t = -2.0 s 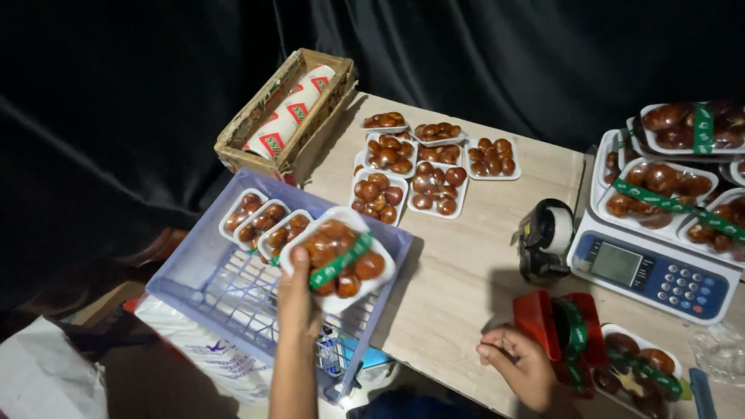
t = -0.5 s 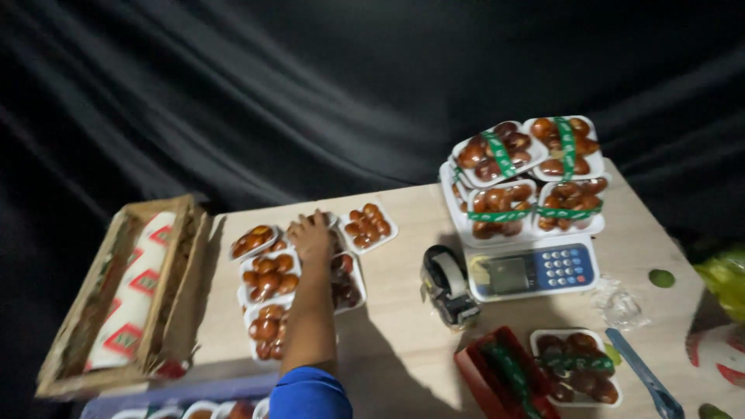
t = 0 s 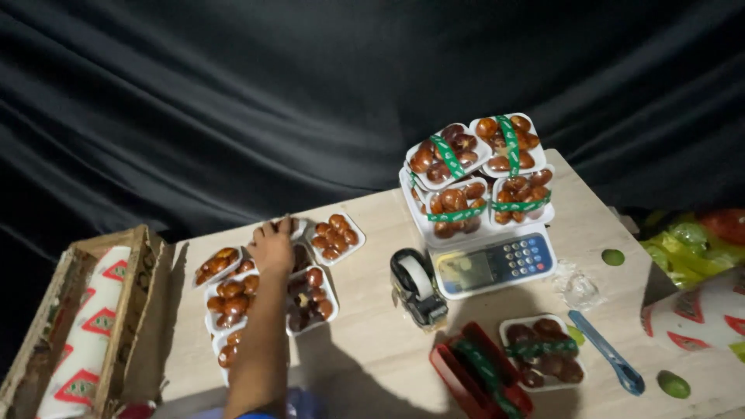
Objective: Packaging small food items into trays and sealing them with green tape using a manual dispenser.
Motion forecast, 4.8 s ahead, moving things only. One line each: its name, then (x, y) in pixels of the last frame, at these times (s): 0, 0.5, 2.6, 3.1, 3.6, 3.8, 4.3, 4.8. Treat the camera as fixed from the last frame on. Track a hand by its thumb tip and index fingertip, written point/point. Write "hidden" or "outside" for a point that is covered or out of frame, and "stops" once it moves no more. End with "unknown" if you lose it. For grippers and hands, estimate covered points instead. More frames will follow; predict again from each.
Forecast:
white tray of brown fruit: (283, 228) (381, 336) outside outside outside outside outside (401, 413)
green tape strip: hidden hidden outside outside outside outside (408, 401) (415, 405)
left hand: (282, 236)/(288, 218) (374, 346)/(385, 314) outside (509, 418)/outside outside (399, 408)/(373, 369) (364, 367)/(373, 364) (381, 354)/(373, 360)

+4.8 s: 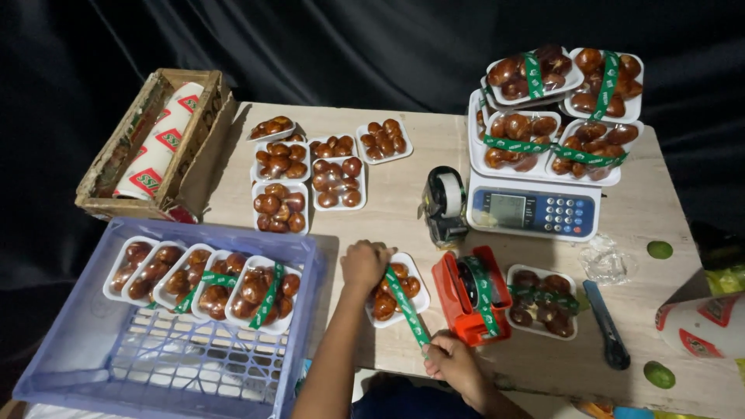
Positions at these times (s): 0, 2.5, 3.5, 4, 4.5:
white tray of brown fruit: (396, 290) (86, 333) (104, 344) stops
white tray of brown fruit: (281, 161) (281, 161) (281, 161) (284, 159) (340, 191)
green tape strip: (406, 305) (100, 327) (108, 344) stops
left hand: (393, 248)/(384, 252) (38, 350)/(46, 349) (209, 189)/(195, 177) (284, 153)/(260, 155) (337, 186)/(310, 174)
right hand: (427, 344)/(423, 356) (449, 326)/(444, 327) unknown

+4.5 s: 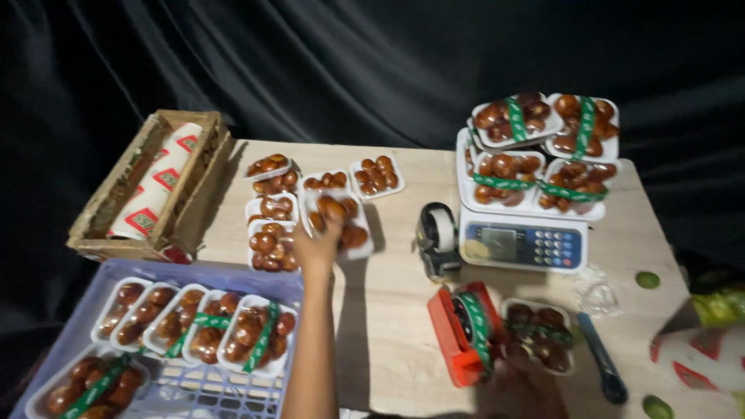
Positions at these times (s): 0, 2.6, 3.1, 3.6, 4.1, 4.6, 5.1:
white tray of brown fruit: (338, 225) (392, 332) (392, 332) (392, 332) (396, 334) (395, 331) (403, 382)
green tape strip: hidden outside (432, 389) (401, 339) (404, 348) (402, 347) (395, 396)
left hand: (335, 219)/(308, 208) (482, 384)/(483, 393) (410, 335)/(398, 305) (379, 292)/(385, 293) (403, 295)/(388, 301) (394, 287)/(394, 294) (400, 318)/(411, 318)

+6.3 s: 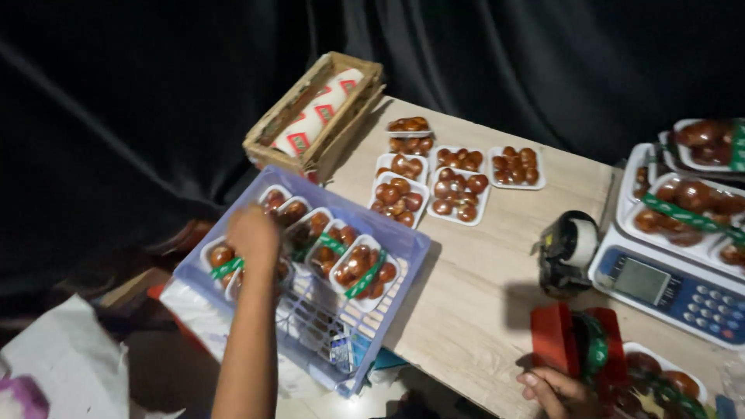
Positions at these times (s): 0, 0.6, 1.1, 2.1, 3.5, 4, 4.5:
white tray of brown fruit: (398, 200) (398, 209) (417, 181) (482, 309) (488, 316) stops
left hand: (256, 215)/(259, 218) (392, 197)/(399, 182) (415, 186)/(410, 180) (452, 289)/(455, 312) (568, 408)/outside (595, 418)/outside (563, 408)/(565, 418)
right hand: (531, 376)/(521, 383) (536, 408)/(530, 411) unknown

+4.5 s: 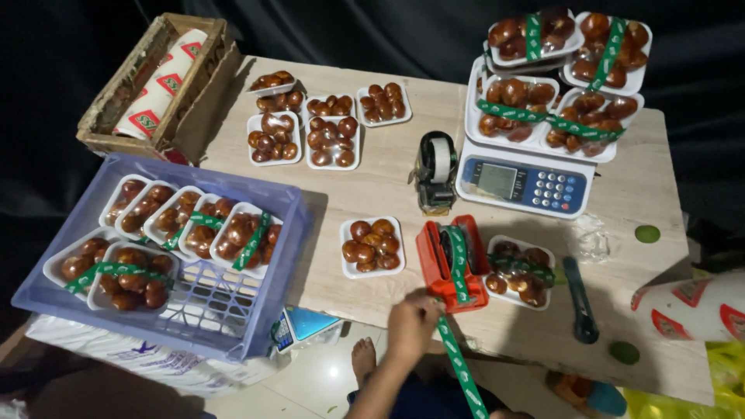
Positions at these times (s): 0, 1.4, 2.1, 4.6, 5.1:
green tape strip: (461, 367) (380, 265) (371, 261) hidden hidden
left hand: (440, 303)/(444, 311) (389, 215)/(376, 228) (384, 204)/(351, 227) (266, 83)/(268, 96) (269, 79)/(264, 78)

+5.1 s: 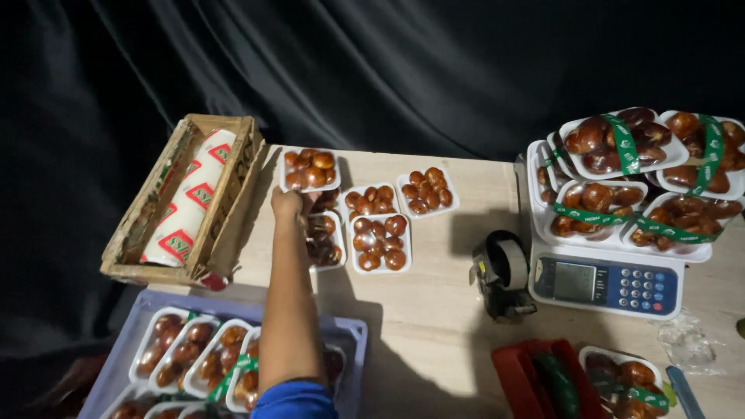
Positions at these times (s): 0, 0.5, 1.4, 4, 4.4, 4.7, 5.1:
white tray of brown fruit: (310, 170) (411, 283) (455, 390) (464, 408) stops
green tape strip: hidden hidden hidden outside (462, 401) (460, 397) (466, 408)
left hand: (300, 178)/(294, 175) (372, 305)/(366, 274) (437, 403)/(446, 387) outside (430, 340)/(431, 337) (433, 338)/(416, 312) (463, 341)/(439, 353)

